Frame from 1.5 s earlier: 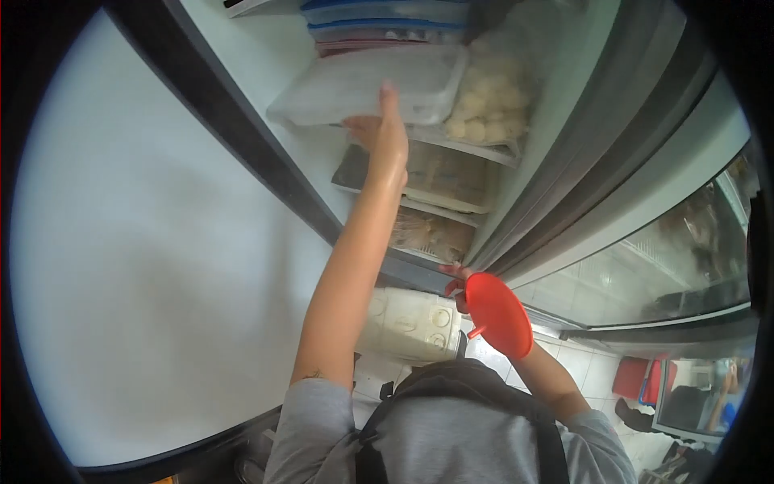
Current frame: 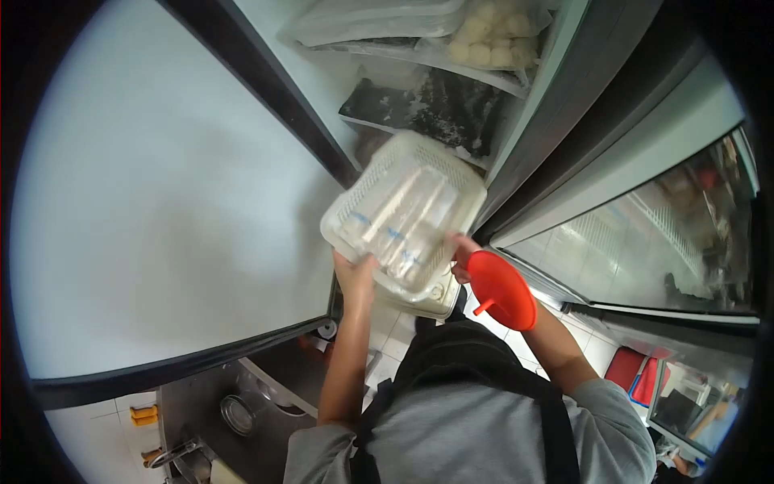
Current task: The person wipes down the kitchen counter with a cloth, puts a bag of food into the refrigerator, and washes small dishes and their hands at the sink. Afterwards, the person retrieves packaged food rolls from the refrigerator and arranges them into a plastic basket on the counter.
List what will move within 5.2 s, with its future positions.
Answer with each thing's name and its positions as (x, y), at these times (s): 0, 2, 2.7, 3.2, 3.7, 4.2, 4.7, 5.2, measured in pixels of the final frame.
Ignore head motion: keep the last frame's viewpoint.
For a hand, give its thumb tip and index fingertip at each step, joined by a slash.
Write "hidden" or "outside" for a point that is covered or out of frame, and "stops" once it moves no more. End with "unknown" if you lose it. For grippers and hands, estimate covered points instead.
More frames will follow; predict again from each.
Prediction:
white perforated plastic basket: (403, 215) (635, 452) (679, 437) (677, 449) (700, 424) (703, 435) hidden hidden
red scale pan: (502, 290) outside (656, 469) (659, 476) (640, 475) (656, 473) hidden hidden
left hand: (372, 252)/(353, 228) (619, 324)/(615, 302) (686, 421)/(687, 419) (691, 431)/(689, 431) (711, 406)/(710, 405) unknown
right hand: (455, 255)/(439, 255) (621, 469)/(618, 465) (673, 455)/(671, 452) (667, 473)/(665, 466) (642, 475)/(645, 464) (656, 474)/(662, 463) unknown

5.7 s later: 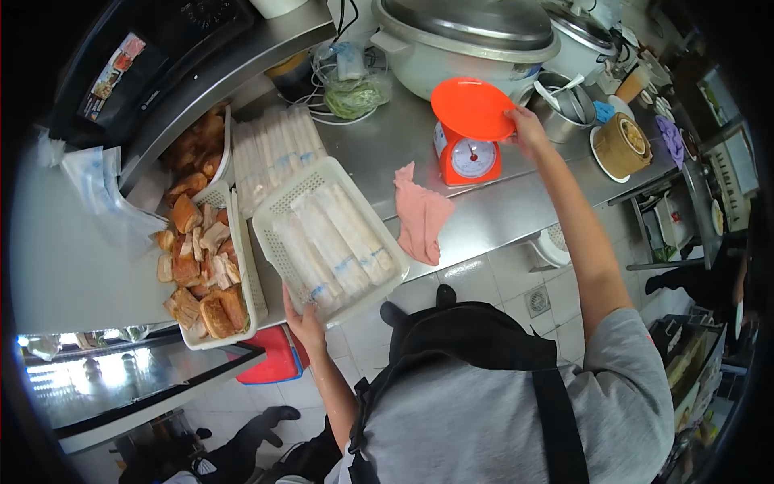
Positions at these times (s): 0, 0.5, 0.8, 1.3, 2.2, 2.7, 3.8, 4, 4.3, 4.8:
red scale pan: (474, 109) (476, 104) (500, 92) (556, 149) (506, 132) (490, 124) (481, 139) (500, 156) (521, 158) hidden
red kitchen scale: (468, 155) (468, 155) (472, 146) (469, 175) (469, 175) (469, 177) (473, 192) (491, 212) (510, 214) outside
pink cloth: (421, 215) (421, 215) (421, 215) (414, 207) (374, 197) (379, 208) stops
left hand: (311, 305)/(288, 283) (372, 211)/(369, 182) (470, 145)/(451, 103) (433, 225)/(426, 207) (422, 190)/(412, 166) (451, 174)/(442, 151) (453, 151)/(459, 148) (477, 165)/(484, 165) (494, 179)/(497, 179) (218, 235)/(175, 195)
right hand: (506, 108)/(499, 105) (504, 102)/(497, 105) (521, 101)/(511, 102) (588, 147)/(589, 139) (545, 133)/(528, 139) (522, 123)/(511, 130) (507, 196)/(500, 191) (515, 227)/(514, 208) (540, 234)/(534, 212) (625, 6)/outside

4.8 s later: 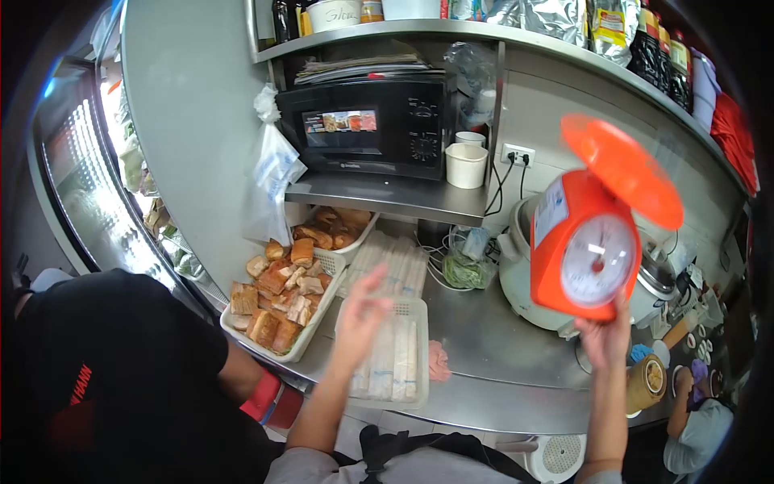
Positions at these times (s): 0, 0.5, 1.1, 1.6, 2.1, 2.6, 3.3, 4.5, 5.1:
white perforated plastic basket: (387, 353) (387, 353) (387, 353) (387, 353) (387, 353) (382, 342) (422, 359) (480, 366) (475, 365)
red scale pan: (622, 169) (533, 104) hidden hidden hidden hidden hidden hidden hidden
red kitchen scale: (585, 247) (513, 211) (344, 8) (323, 10) hidden hidden hidden hidden hidden
pink cloth: (439, 361) (439, 361) (439, 361) (439, 361) (439, 361) (520, 406) (603, 442) (573, 387) (573, 387)
white paper tub with handwriting: (335, 15) (320, 16) (339, 13) (283, 26) hidden hidden hidden hidden hidden
plastic-wrapped pack of rolls: hidden hidden hidden hidden hidden hidden hidden (497, 370) (553, 358)
left hand: (391, 305)/(381, 269) (318, 23)/(305, 4) (335, 14)/outside (287, 18)/(274, 6) (299, 39)/(288, 26) (325, 333)/(340, 314) (383, 356)/(386, 338) (495, 341)/(492, 325) (502, 328)/(497, 320)
right hand: (623, 288)/(598, 274) (553, 227)/(520, 210) (347, 0)/(347, 1) outside/(341, 1) (328, 91)/(346, 98) (427, 348)/(433, 334) (610, 434)/(605, 433) (509, 390)/(534, 368) (554, 345)/(557, 359)

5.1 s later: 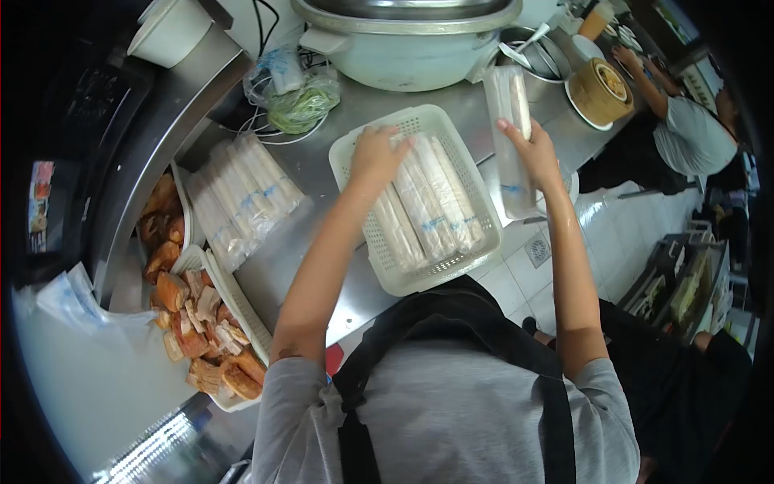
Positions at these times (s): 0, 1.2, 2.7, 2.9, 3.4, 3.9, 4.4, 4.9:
plastic-wrapped pack of rolls: (510, 139) hidden hidden (500, 154) stops
plastic-wrapped pack of rolls: hidden (507, 136) hidden (525, 142) stops
plastic-wrapped pack of rolls: hidden hidden (512, 129) (556, 126) (544, 139) stops
plastic-wrapped pack of rolls: hidden hidden hidden (446, 188) (446, 188) (441, 190) (440, 190) (422, 182)
left hand: (408, 138)/(392, 132) (434, 98)/(415, 92) (401, 125)/(398, 116) (414, 158)/(407, 138) (419, 152)/(403, 143) (397, 148)/(387, 147) (414, 154)/(405, 153) (348, 144)/(338, 148)
right hand: (500, 123)/(510, 132) (511, 155)/(511, 136) (514, 137)/(515, 122) (558, 112)/(560, 106) (517, 126)/(527, 106) (470, 186)/(466, 145) (469, 183)/(469, 145) (421, 204)/(414, 174)

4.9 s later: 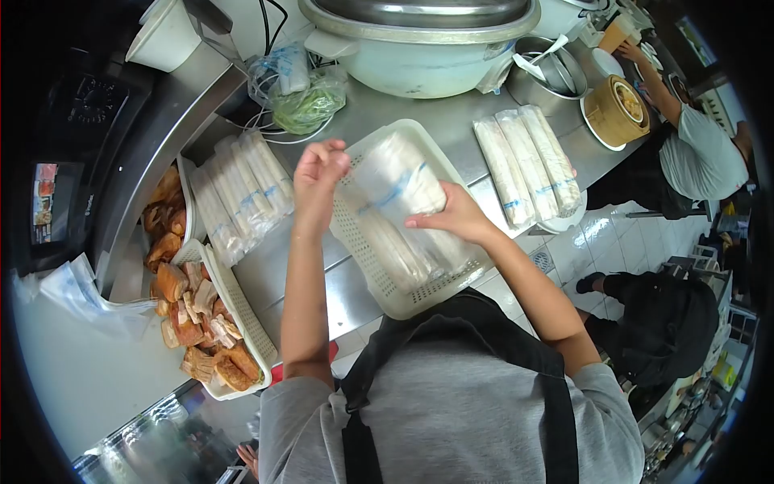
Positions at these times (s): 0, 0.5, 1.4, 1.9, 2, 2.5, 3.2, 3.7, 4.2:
plastic-wrapped pack of rolls: (417, 200) (431, 210) (472, 167) (474, 173) stops
plastic-wrapped pack of rolls: hidden hidden (418, 222) (413, 220) (411, 220) (422, 195) (502, 162) (504, 171) (504, 171)
plastic-wrapped pack of rolls: hidden hidden hidden hidden hidden (389, 243) (379, 238) (430, 187) (527, 163)
plastic-wrapped pack of rolls: hidden hidden hidden hidden hidden hidden hidden (195, 225) (220, 212)
left hand: (343, 158)/(334, 161) (403, 163)/(387, 129) (408, 190)/(369, 173) (405, 188)/(370, 174) (405, 187)/(373, 175) (385, 150)/(367, 130) (385, 198)/(362, 183) (313, 168)/(276, 139) (223, 200)/(210, 207)
right hand: (413, 223)/(410, 190) (429, 198)/(404, 193) (476, 184)/(485, 161) (433, 219)/(431, 190) (410, 229)/(419, 193) (408, 211)/(411, 195) (475, 164)/(485, 140) (433, 202)/(436, 188) (531, 148)/(543, 139)

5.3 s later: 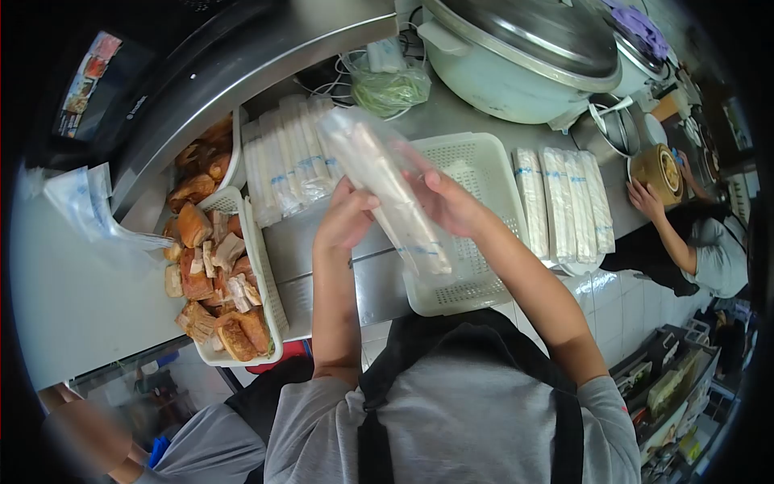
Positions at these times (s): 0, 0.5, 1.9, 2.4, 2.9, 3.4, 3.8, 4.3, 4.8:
plastic-wrapped pack of rolls: (387, 191) (427, 187) (417, 245) (423, 264) (403, 252) stops
plastic-wrapped pack of rolls: hidden hidden (299, 158) (306, 153) (330, 127) (440, 220) (423, 241) (414, 243) (414, 243)
plastic-wrapped pack of rolls: hidden hidden hidden hidden hidden (258, 172) (258, 172) (277, 154) (350, 181)
left hand: (373, 198)/(381, 160) (418, 169)/(409, 147) (394, 229)/(375, 194) (305, 129)/(286, 129) (350, 110)/(340, 94) (352, 152)/(337, 126) (275, 150)/(253, 151) (292, 114)/(274, 111) (360, 173)/(333, 132)
right hand: (424, 178)/(394, 145) (448, 234)/(451, 181) (438, 245)/(437, 222) (436, 258)/(436, 239) (411, 212)/(431, 156) (452, 225)/(452, 200) (435, 242)/(427, 221) (417, 241)/(421, 198) (407, 209)/(403, 179)

